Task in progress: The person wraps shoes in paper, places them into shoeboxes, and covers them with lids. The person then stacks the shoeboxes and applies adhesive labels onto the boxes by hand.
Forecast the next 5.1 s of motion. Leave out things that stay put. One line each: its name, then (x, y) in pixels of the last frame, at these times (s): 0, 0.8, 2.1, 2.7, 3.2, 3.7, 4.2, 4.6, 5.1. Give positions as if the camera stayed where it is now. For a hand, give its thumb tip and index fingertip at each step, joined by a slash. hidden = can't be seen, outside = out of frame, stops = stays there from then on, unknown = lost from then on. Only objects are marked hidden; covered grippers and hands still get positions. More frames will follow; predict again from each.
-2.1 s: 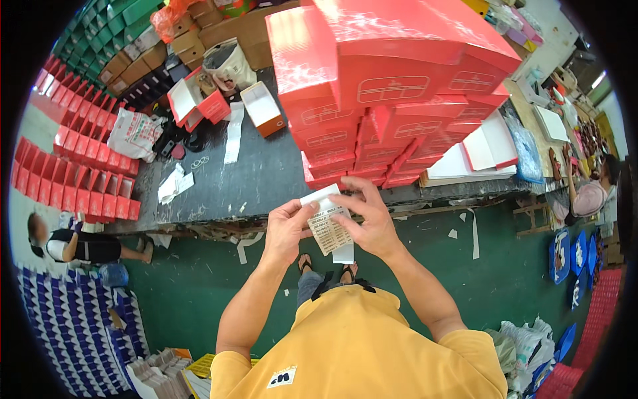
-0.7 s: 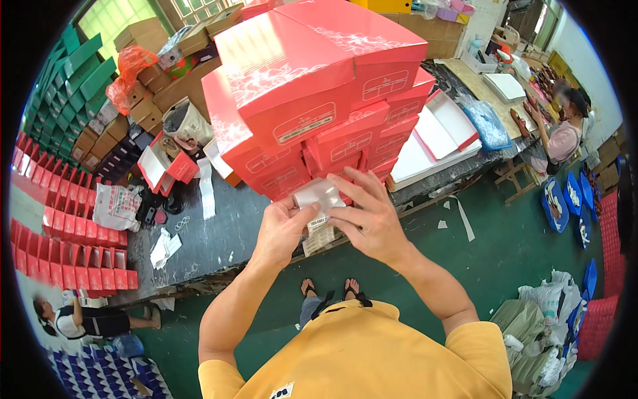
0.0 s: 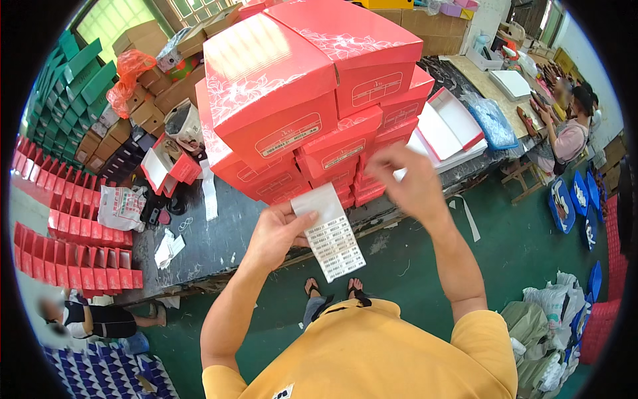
long white label strip: (328, 231) (326, 228) (327, 243) (340, 227) (350, 229) (354, 212) (359, 222) (354, 217) (354, 231)
left hand: (316, 214)/(319, 208) (318, 210)/(322, 204) (317, 233)/(319, 229) (334, 214)/(337, 214) (341, 215)/(341, 208) (351, 202)/(351, 198) (349, 212)/(350, 208) (349, 215)/(351, 212) (343, 228)/(345, 225)
right hand: (368, 177)/(375, 172) (337, 220)/(343, 215) (336, 172)/(343, 169) (349, 227)/(349, 219) (381, 164)/(390, 163) (365, 220)/(364, 211) (398, 123)/(413, 123) (365, 228)/(365, 222) (390, 165)/(401, 168)

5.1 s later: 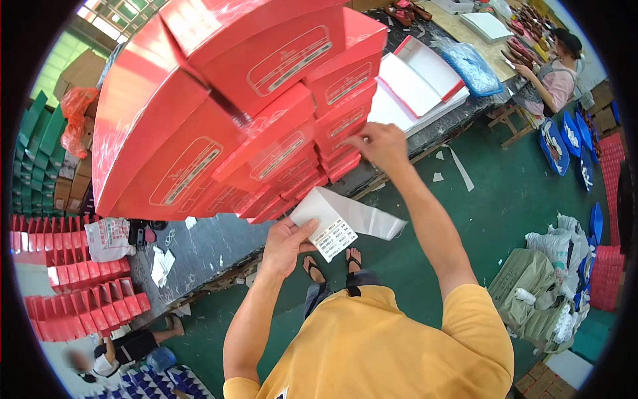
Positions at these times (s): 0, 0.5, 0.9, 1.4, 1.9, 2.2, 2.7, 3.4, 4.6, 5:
long white label strip: (326, 221) (306, 229) (302, 248) (274, 251) (265, 260) (260, 261) (244, 250) (250, 254) (230, 258) (243, 251)
left hand: (312, 222)/(315, 217) (303, 229)/(308, 227) (290, 245)/(293, 241) (268, 242)/(273, 237) (256, 259)/(260, 253) (252, 260)/(257, 254) (244, 251)/(251, 245) (250, 258)/(255, 250) (231, 248)/(240, 244) (238, 251)/(247, 247)
right hand: (354, 138)/(368, 138) (318, 237)/(317, 232) (290, 181)/(303, 179) (283, 255)/(278, 249) (251, 208)/(262, 205) (271, 187)/(283, 191) (256, 266)/(252, 260) (233, 200)/(244, 198) (241, 269)/(238, 267) (205, 209)/(213, 199)

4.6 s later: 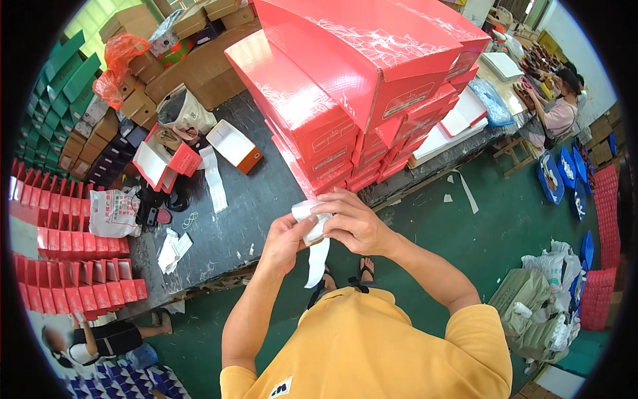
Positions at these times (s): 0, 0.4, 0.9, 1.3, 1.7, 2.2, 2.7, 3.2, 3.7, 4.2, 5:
long white label strip: (312, 223) (316, 223) (310, 227) (312, 221) (318, 220) (314, 227) (308, 237) (314, 261) (312, 271) (251, 265) (200, 199)
white label strip: (213, 180) (213, 180) (213, 180) (213, 180) (213, 180) (213, 180) (213, 180) (213, 180) (213, 180) (213, 180) (222, 194)
left hand: (311, 215)/(318, 214) (314, 221)/(318, 220) (306, 226)/(312, 224) (305, 216)/(309, 213) (318, 221)/(325, 219) (315, 236)/(322, 234) (306, 239)/(309, 238) (317, 269)/(320, 267) (312, 272)/(312, 268) (244, 267)/(237, 263) (194, 177)/(191, 176)
right hand: (328, 233)/(330, 229) (327, 157)/(339, 149) (346, 132)/(352, 134) (348, 147)/(342, 152) (340, 237)/(339, 230) (332, 249)/(335, 245) (334, 233)/(334, 229) (327, 195)/(337, 192) (344, 183)/(357, 186) (281, 228)/(285, 226) (262, 215)/(267, 214)

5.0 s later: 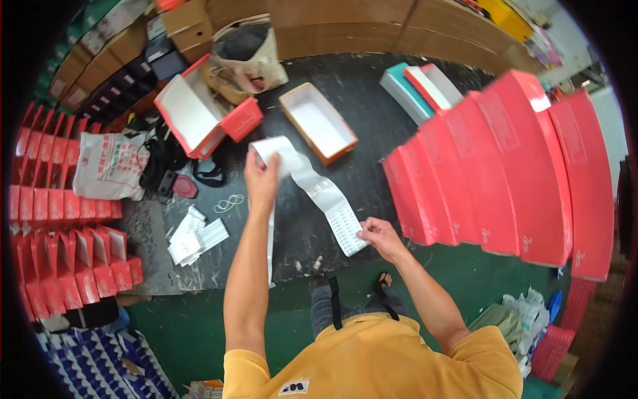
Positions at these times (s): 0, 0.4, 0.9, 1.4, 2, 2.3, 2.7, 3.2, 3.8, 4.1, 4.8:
long white label strip: (271, 185) (316, 237) stops
white label strip: (327, 199) (417, 270) (490, 303) (487, 299) (467, 292) (472, 284) (489, 269) (486, 268) (480, 267) (482, 269) (470, 275)
left hand: (278, 154)/(266, 146) (401, 258)/(402, 260) (481, 291)/(476, 286) (470, 287)/(467, 285) (451, 290)/(446, 285) (460, 277)/(455, 272) (468, 265)/(464, 264) (476, 262)/(473, 258) (469, 266)/(463, 261) (471, 266)/(466, 261) (455, 275)/(451, 271)
right hand: (358, 232)/(365, 233) (427, 291)/(434, 289) (487, 299)/(490, 286) (480, 296)/(484, 294) (468, 222)/(474, 223) (484, 246)/(485, 241) (486, 275)/(489, 274) (501, 225)/(502, 225) (477, 229)/(481, 228) (486, 223)/(488, 226) (460, 223)/(464, 223)

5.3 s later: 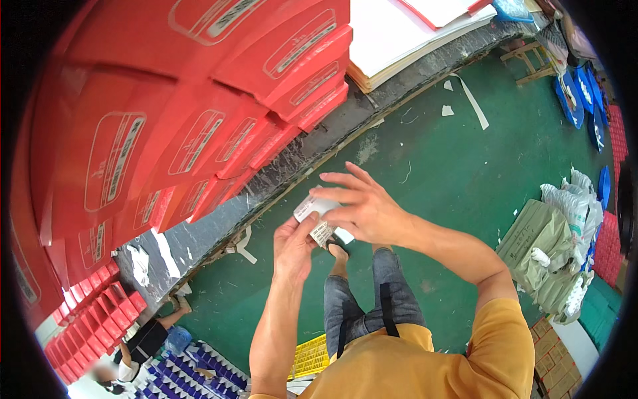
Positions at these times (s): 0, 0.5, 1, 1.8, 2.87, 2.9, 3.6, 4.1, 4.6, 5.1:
white label strip: (319, 218) (304, 236) (270, 239) (254, 252) (266, 256) (267, 255) (298, 239) (273, 278) (277, 244) (259, 256)
left hand: (312, 215)/(315, 207) (289, 245)/(291, 231) (267, 243)/(272, 236) (247, 256)/(251, 246) (261, 261)/(265, 253) (261, 259)/(265, 251) (298, 252)/(304, 247) (289, 298)/(289, 285) (168, 241)/(158, 245) (184, 245)/(182, 243)
right hand: (337, 226)/(332, 221) (262, 159)/(277, 153) (285, 260)/(282, 254) (260, 223)/(262, 219) (273, 170)/(283, 169) (277, 173)/(286, 172) (291, 155)/(297, 152) (319, 254)/(291, 228) (291, 256)/(292, 245) (257, 262)/(264, 255)

